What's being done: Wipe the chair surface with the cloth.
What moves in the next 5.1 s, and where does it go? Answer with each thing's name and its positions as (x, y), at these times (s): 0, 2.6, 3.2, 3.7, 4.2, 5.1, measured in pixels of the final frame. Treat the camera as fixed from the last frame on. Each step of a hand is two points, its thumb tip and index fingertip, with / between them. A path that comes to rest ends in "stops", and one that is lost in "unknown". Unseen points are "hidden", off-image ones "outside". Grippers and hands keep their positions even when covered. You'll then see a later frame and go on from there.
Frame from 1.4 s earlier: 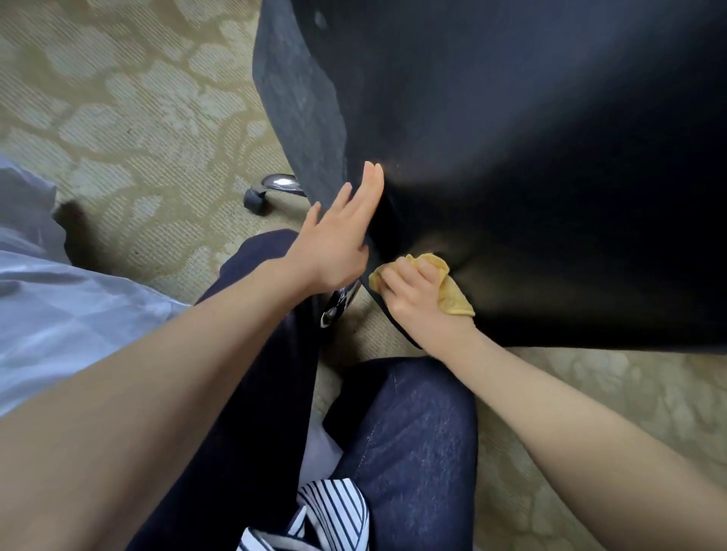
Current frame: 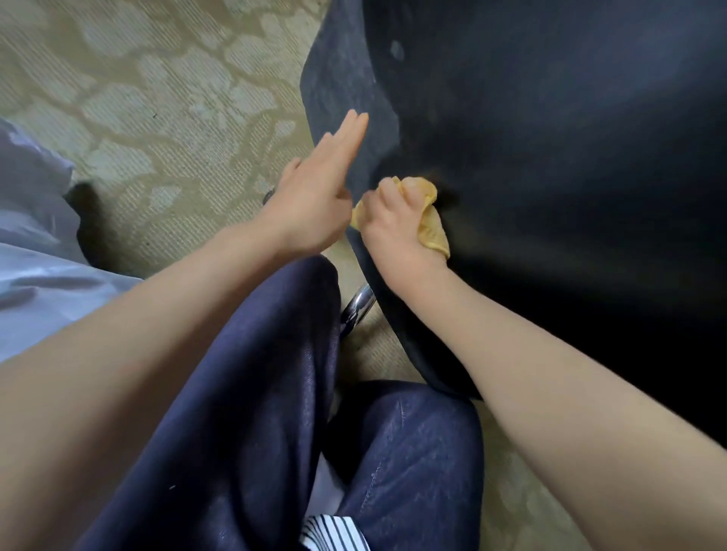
yellow cloth: (416, 216) (556, 131) (398, 144) (490, 264) (634, 69) (412, 219)
black office chair: (534, 170) (574, 199) (504, 128) (593, 136) (607, 122) (550, 81)
left hand: (330, 190)/(357, 108) (317, 210)/(326, 139) (290, 127)/(286, 47) (315, 138)/(320, 54) outside outside
right hand: (366, 270)/(380, 257) (487, 112)/(467, 68) (353, 152)/(341, 124) (467, 274)/(454, 274) (557, 59)/(527, 34) (377, 219)/(383, 211)

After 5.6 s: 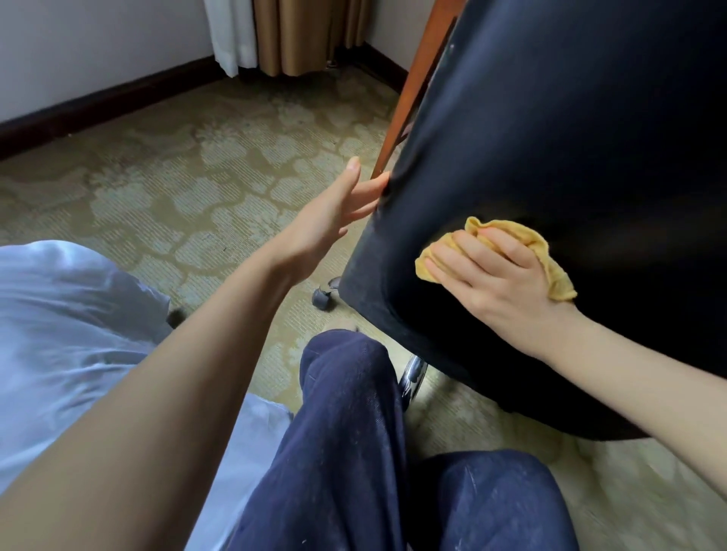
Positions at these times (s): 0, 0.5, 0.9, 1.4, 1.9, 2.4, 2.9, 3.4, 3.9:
yellow cloth: (502, 252) (387, 261) (425, 331) (553, 333) (481, 130) (377, 242) (399, 317) (523, 356) outside
black office chair: (562, 210) (488, 204) (492, 216) (563, 211) (551, 200) (489, 205) (462, 226) (585, 218) outside
left hand: (356, 159)/(398, 176) (359, 151)/(387, 165) (374, 157)/(408, 162) (372, 154)/(407, 165) (332, 123)/(386, 171) (312, 160)/(345, 180) (356, 161)/(365, 159) (409, 182)/(380, 161) outside
right hand: (449, 271)/(440, 275) (358, 284)/(351, 263) (401, 351)/(380, 332) (530, 339)/(499, 316) (428, 135)/(403, 106) (341, 259)/(350, 263) (373, 336)/(353, 316) (496, 389)/(483, 377) outside/(682, 180)

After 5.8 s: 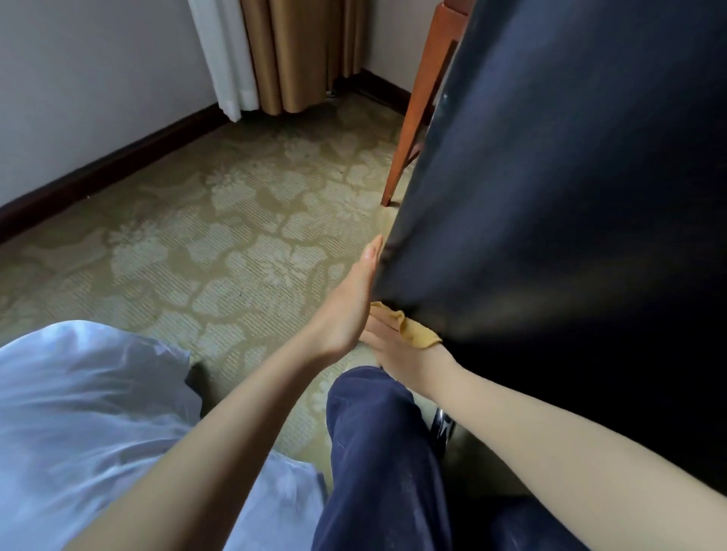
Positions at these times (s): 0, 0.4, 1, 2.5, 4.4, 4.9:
black office chair: (574, 227) outside hidden hidden hidden hidden
left hand: (374, 242)/(390, 224) (389, 298)/(387, 267) unknown

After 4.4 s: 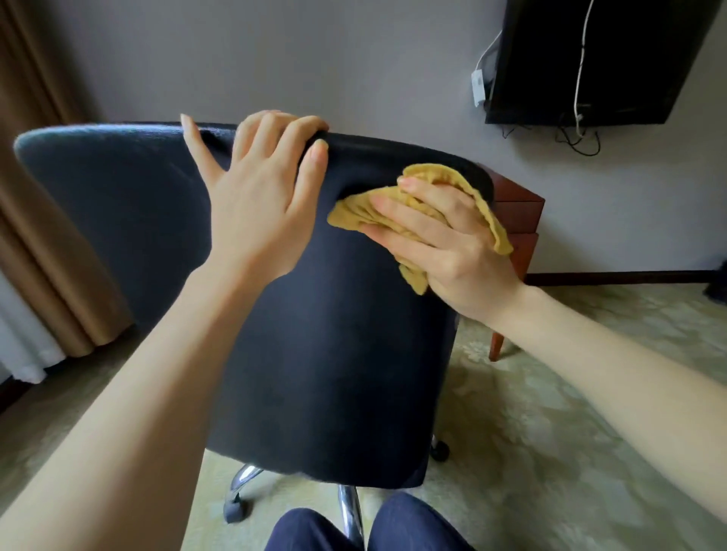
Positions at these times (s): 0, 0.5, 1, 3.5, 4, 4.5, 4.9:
yellow cloth: (420, 218) (432, 288) (441, 338) hidden hidden (403, 298) (284, 135)
black office chair: (307, 301) (298, 305) (297, 300) hidden (324, 312) (267, 240) (267, 240)
left hand: (308, 138)/(319, 132) (302, 147)/(308, 130) (305, 155)/(301, 109) unknown

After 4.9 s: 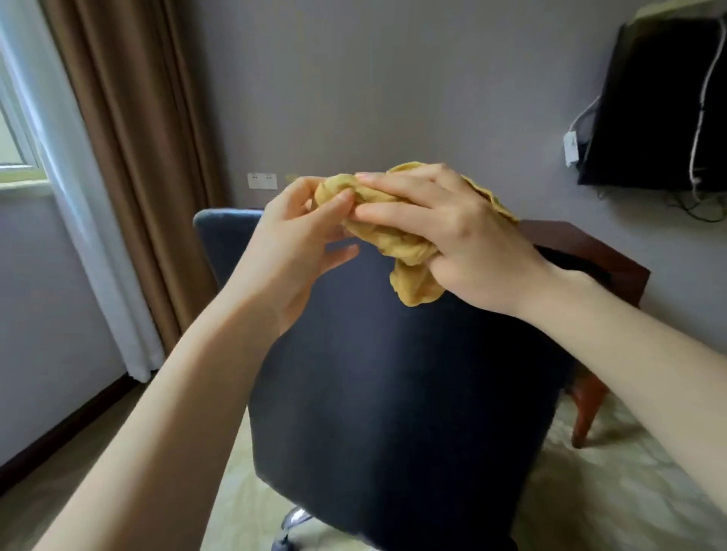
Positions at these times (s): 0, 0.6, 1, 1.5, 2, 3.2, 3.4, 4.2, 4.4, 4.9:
yellow cloth: (403, 229) (355, 86) (345, 79) (394, 112) (375, 137) (232, 212) (254, 197) (232, 212) (221, 215) (266, 210)
black office chair: (398, 381) (398, 381) (398, 381) (398, 381) (398, 381) (348, 290) (360, 286) (354, 281) (349, 283) (380, 290)
left hand: (351, 191)/(361, 191) (350, 40)/(358, 46) (342, 39)/(345, 35) (354, 99)/(355, 83) (274, 99)/(280, 101) (192, 177)/(214, 228) (208, 174)/(200, 216) (173, 171)/(203, 216) (171, 175)/(214, 212) (198, 195)/(188, 214)
right hand: (405, 230)/(358, 208) (387, 39)/(368, 46) (364, 43)/(349, 71) (389, 88)/(394, 91) (365, 85)/(356, 103) (196, 202)/(196, 197) (229, 201)/(228, 192) (207, 212)/(205, 194) (193, 214)/(196, 197) (242, 209)/(250, 200)

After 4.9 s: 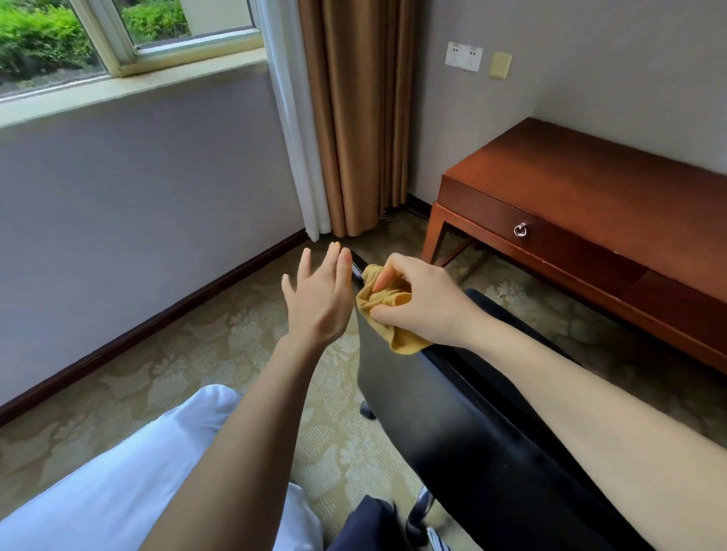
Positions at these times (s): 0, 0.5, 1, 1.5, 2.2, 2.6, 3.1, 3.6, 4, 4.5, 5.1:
yellow cloth: (389, 311) (489, 404) (399, 309) (450, 374) outside (640, 549) (438, 345) (424, 339) (628, 512) (634, 478) (388, 290)
black office chair: (477, 415) (516, 450) (475, 405) (499, 444) (612, 524) (610, 505) (573, 489) (565, 478) (607, 482) (692, 507) (621, 483)
left hand: (341, 252)/(337, 240) (393, 261)/(373, 231) (374, 247)/(383, 215) (423, 259)/(415, 226) (497, 367)/(471, 319) (506, 372)/(475, 319) (399, 307)/(383, 274) (427, 324)/(396, 308) (476, 352)/(421, 323) (574, 402)/(475, 360) (568, 400)/(481, 355)
right hand: (366, 308)/(378, 293) (454, 405)/(465, 387) (378, 298)/(388, 290) (422, 367)/(433, 352) outside outside (417, 350)/(422, 312) (407, 371)/(410, 294) outside/(576, 446) (655, 514)/(573, 463) (380, 289)/(366, 304)

